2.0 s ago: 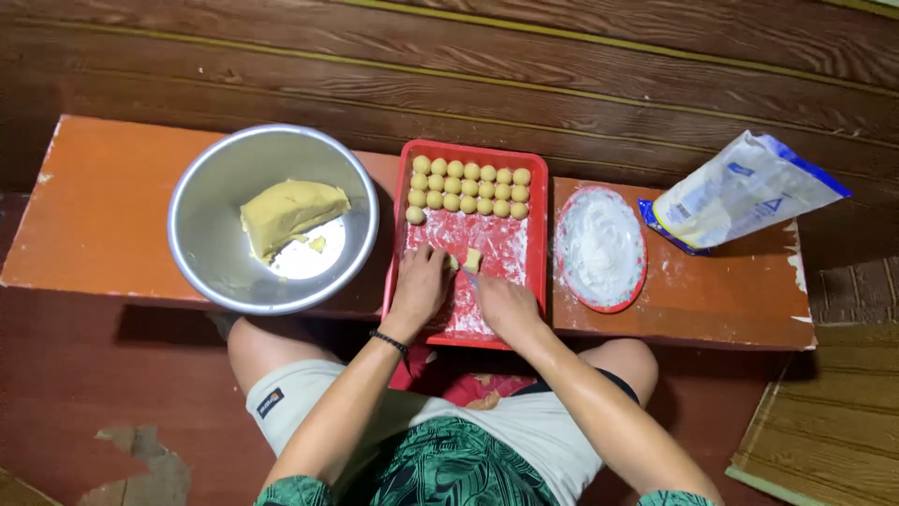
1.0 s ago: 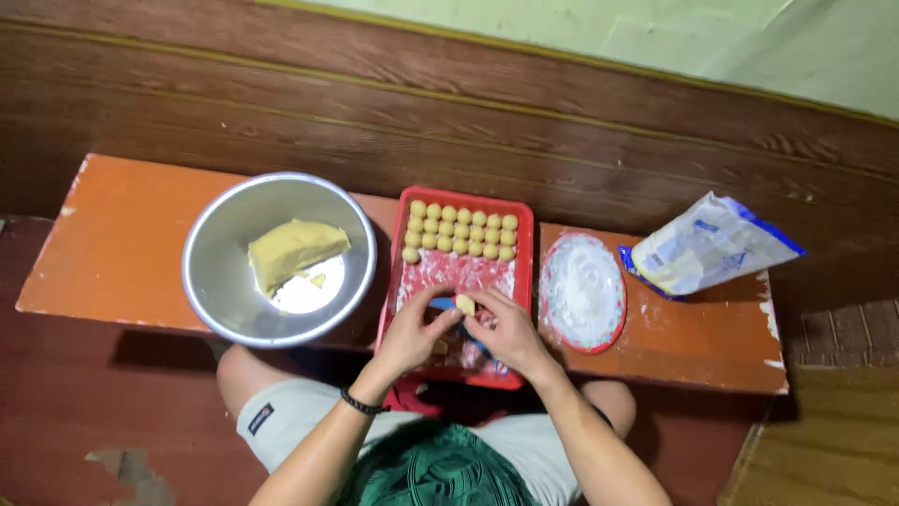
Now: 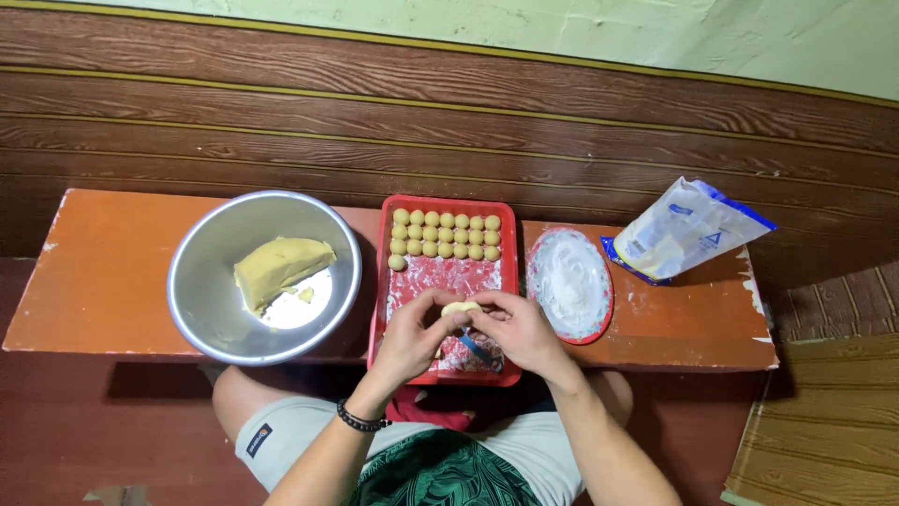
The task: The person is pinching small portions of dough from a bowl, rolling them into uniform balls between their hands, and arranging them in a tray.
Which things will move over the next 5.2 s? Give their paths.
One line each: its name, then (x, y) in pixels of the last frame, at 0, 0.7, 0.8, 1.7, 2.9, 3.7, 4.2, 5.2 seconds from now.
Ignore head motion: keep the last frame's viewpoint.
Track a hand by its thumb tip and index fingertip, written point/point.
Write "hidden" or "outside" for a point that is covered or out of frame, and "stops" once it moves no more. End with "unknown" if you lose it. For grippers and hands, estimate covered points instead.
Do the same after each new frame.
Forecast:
left hand: (465, 315)/(463, 299) (469, 311)/(467, 311) (472, 318)/(468, 309) (462, 321)/(458, 299) (461, 332)/(458, 319) (457, 336)/(457, 321) (457, 334)/(453, 316) (454, 318)/(453, 303)
right hand: (469, 316)/(464, 298) (476, 304)/(472, 289) (471, 310)/(467, 295) (467, 321)/(468, 295) (464, 332)/(460, 316) (478, 323)/(477, 297) (469, 324)/(470, 296) (455, 331)/(452, 311)

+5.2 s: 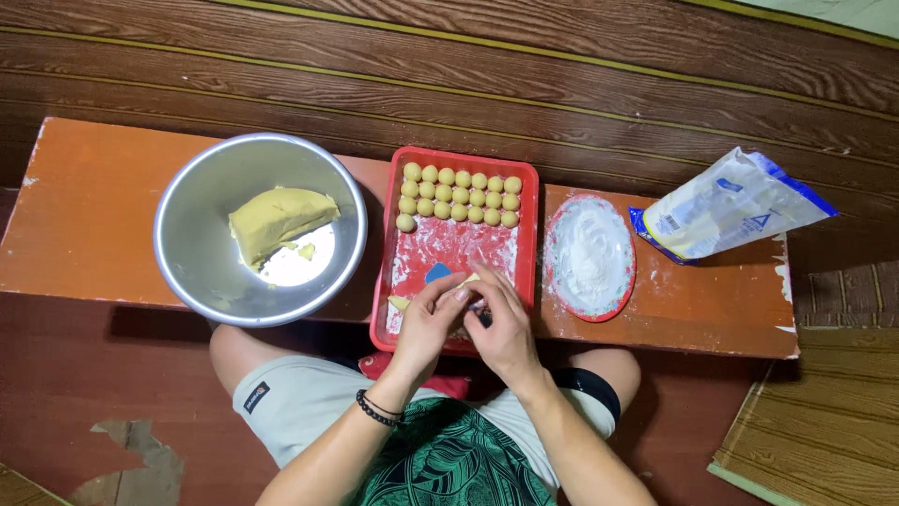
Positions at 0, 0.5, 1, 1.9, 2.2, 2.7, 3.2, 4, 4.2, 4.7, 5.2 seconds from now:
small piece of yellow dough: (469, 284) (472, 291) (474, 295) (465, 292) (475, 289) (468, 295) (422, 273) (440, 284) (452, 286) (467, 290) (472, 298)
tapered scrap of yellow dough: (399, 302) (399, 302) (399, 302) (399, 302) (399, 302) (399, 302) (399, 302) (435, 316) (398, 303) stops
left hand: (466, 292)/(465, 274) (468, 299)/(469, 285) (480, 311)/(475, 298) (469, 303)/(467, 285) (464, 296)/(466, 283) (467, 303)/(464, 299) (426, 282)/(423, 272) (442, 294)/(438, 285) (451, 299)/(447, 289) (470, 298)/(467, 290) (474, 307)/(471, 301)
right hand: (466, 306)/(465, 285) (472, 299)/(472, 281) (480, 290)/(483, 278) (481, 309)/(467, 302) (474, 301)/(478, 280) (475, 306)/(471, 286) (440, 323)/(443, 313) (457, 316)/(450, 308) (485, 295)/(480, 279) (481, 298)/(479, 281) (478, 306)/(471, 289)

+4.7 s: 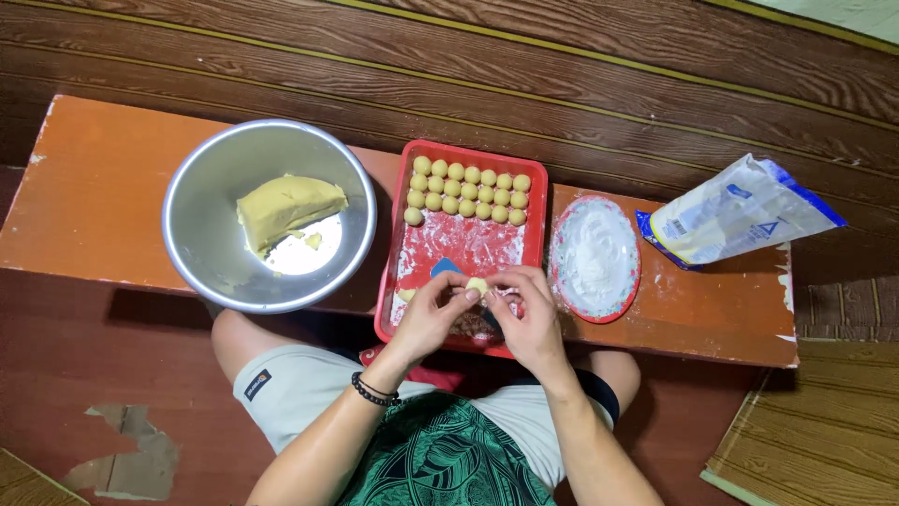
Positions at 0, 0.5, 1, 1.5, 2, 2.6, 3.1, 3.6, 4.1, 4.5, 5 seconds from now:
small piece of yellow dough: (476, 285) (481, 293) (480, 296) (482, 294) (481, 296) (471, 301) (483, 296) (488, 283) (459, 298) (468, 303) (480, 302)
left hand: (480, 293)/(476, 286) (483, 302)/(480, 296) (479, 305)/(476, 297) (473, 305)/(478, 279) (475, 301)/(475, 287) (476, 304)/(474, 291) (475, 303)/(482, 288) (475, 301)/(484, 278) (480, 306)/(472, 293) (478, 314)/(481, 295) (482, 304)/(490, 286)
right hand: (490, 294)/(489, 277) (487, 301)/(481, 285) (486, 303)/(479, 282) (493, 297)/(491, 277) (485, 310)/(484, 300) (476, 314)/(479, 283) (500, 296)/(498, 277) (496, 288)/(502, 273) (483, 304)/(475, 286) (482, 304)/(480, 292) (492, 301)/(487, 292)

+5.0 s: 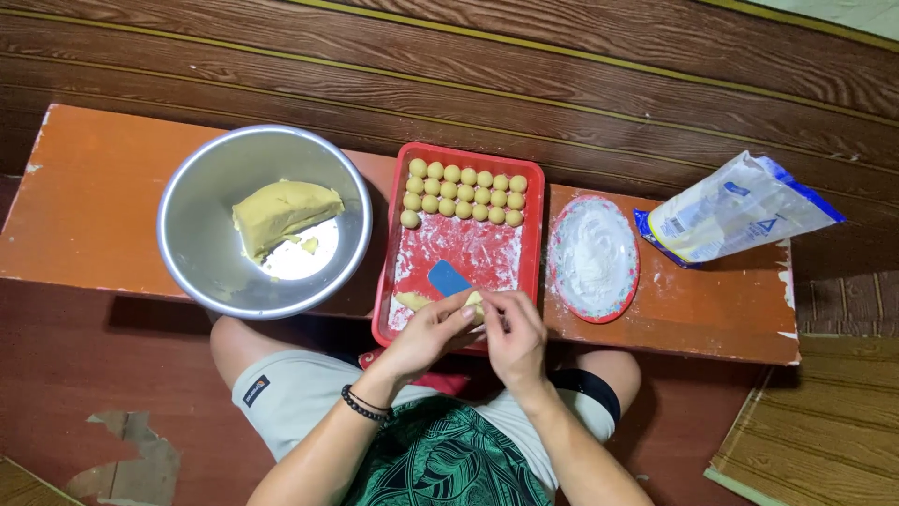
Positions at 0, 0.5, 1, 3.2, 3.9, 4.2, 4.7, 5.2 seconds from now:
small piece of yellow dough: (475, 304) (450, 303) (471, 323) hidden hidden (487, 304) (485, 298) (479, 313)
left hand: (476, 305)/(484, 287) (455, 296)/(466, 280) (472, 290)/(495, 286) (436, 298)/(493, 276) (484, 307)/(513, 288) (488, 307)/(492, 283) (492, 313)/(485, 282) (484, 315)/(483, 300)
right hand: (486, 303)/(481, 293) (514, 290)/(502, 269) (441, 322)/(436, 268) (416, 394)/(412, 314) (443, 333)/(450, 275) (512, 276)/(503, 250) (495, 311)/(492, 289) (485, 326)/(488, 300)

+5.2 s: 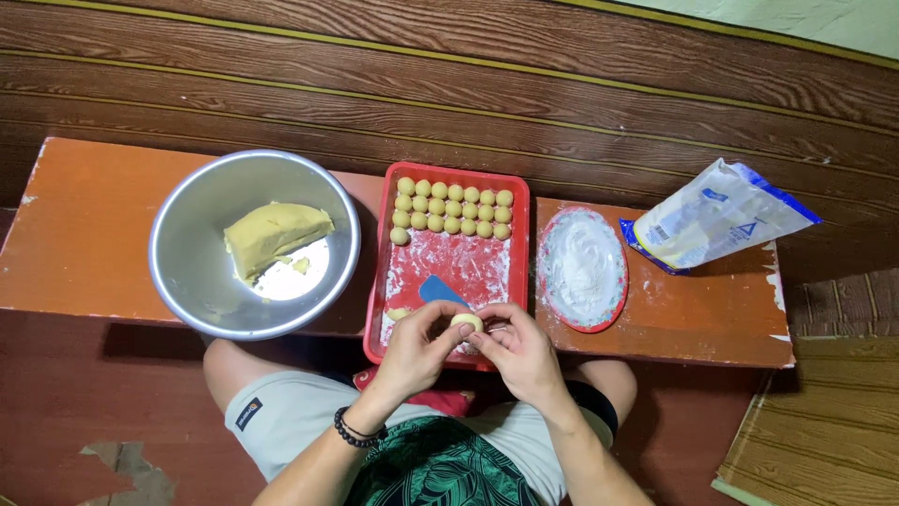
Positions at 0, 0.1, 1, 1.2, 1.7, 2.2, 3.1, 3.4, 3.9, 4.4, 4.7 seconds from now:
right hand: (474, 336)/(476, 311) (475, 333)/(478, 311) (476, 334)/(473, 313) (474, 336)/(472, 311) (480, 326)/(481, 308) (478, 326)/(475, 308) (474, 329)/(472, 312) (469, 335)/(467, 315) (470, 329)/(466, 308) (478, 329)/(472, 310) (484, 319)/(476, 302)

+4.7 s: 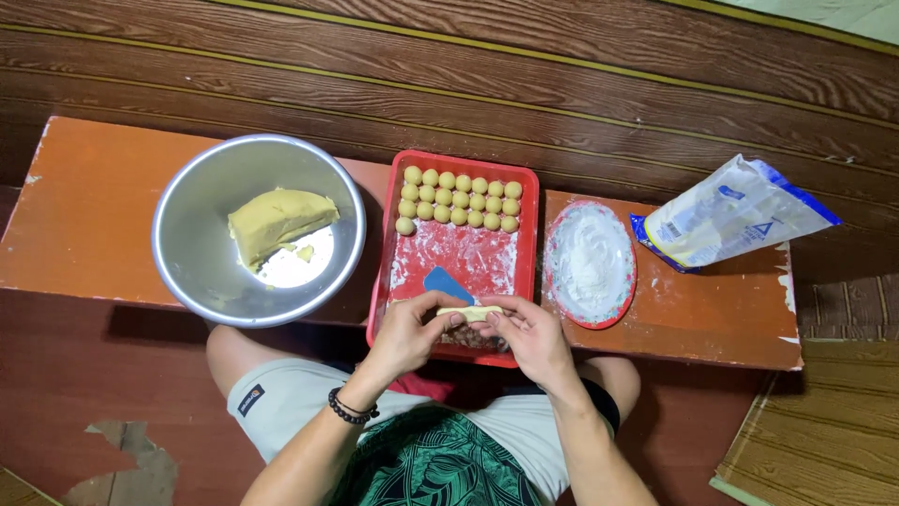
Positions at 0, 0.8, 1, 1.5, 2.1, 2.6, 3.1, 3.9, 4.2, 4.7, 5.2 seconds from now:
small piece of yellow dough: (472, 313) (475, 314) (471, 308) (472, 303) (483, 299) (469, 316) (470, 321) (466, 323) (468, 327) (473, 315) (469, 320)
left hand: (462, 317)/(467, 305) (455, 320)/(465, 303) (454, 311)/(460, 298) (443, 301)/(446, 283) (467, 320)/(471, 288) (477, 331)/(468, 311) (479, 332)/(475, 315) (474, 332)/(472, 319) (463, 332)/(469, 314) (455, 318)/(463, 295) (472, 327)/(468, 310)
right hand: (490, 313)/(483, 296) (487, 317)/(486, 295) (491, 315)/(490, 285) (501, 311)/(499, 280) (493, 315)/(504, 270) (482, 324)/(482, 294) (481, 326)/(479, 306) (476, 333)/(474, 305) (480, 331)/(475, 309) (494, 317)/(488, 300) (477, 327)/(471, 308)

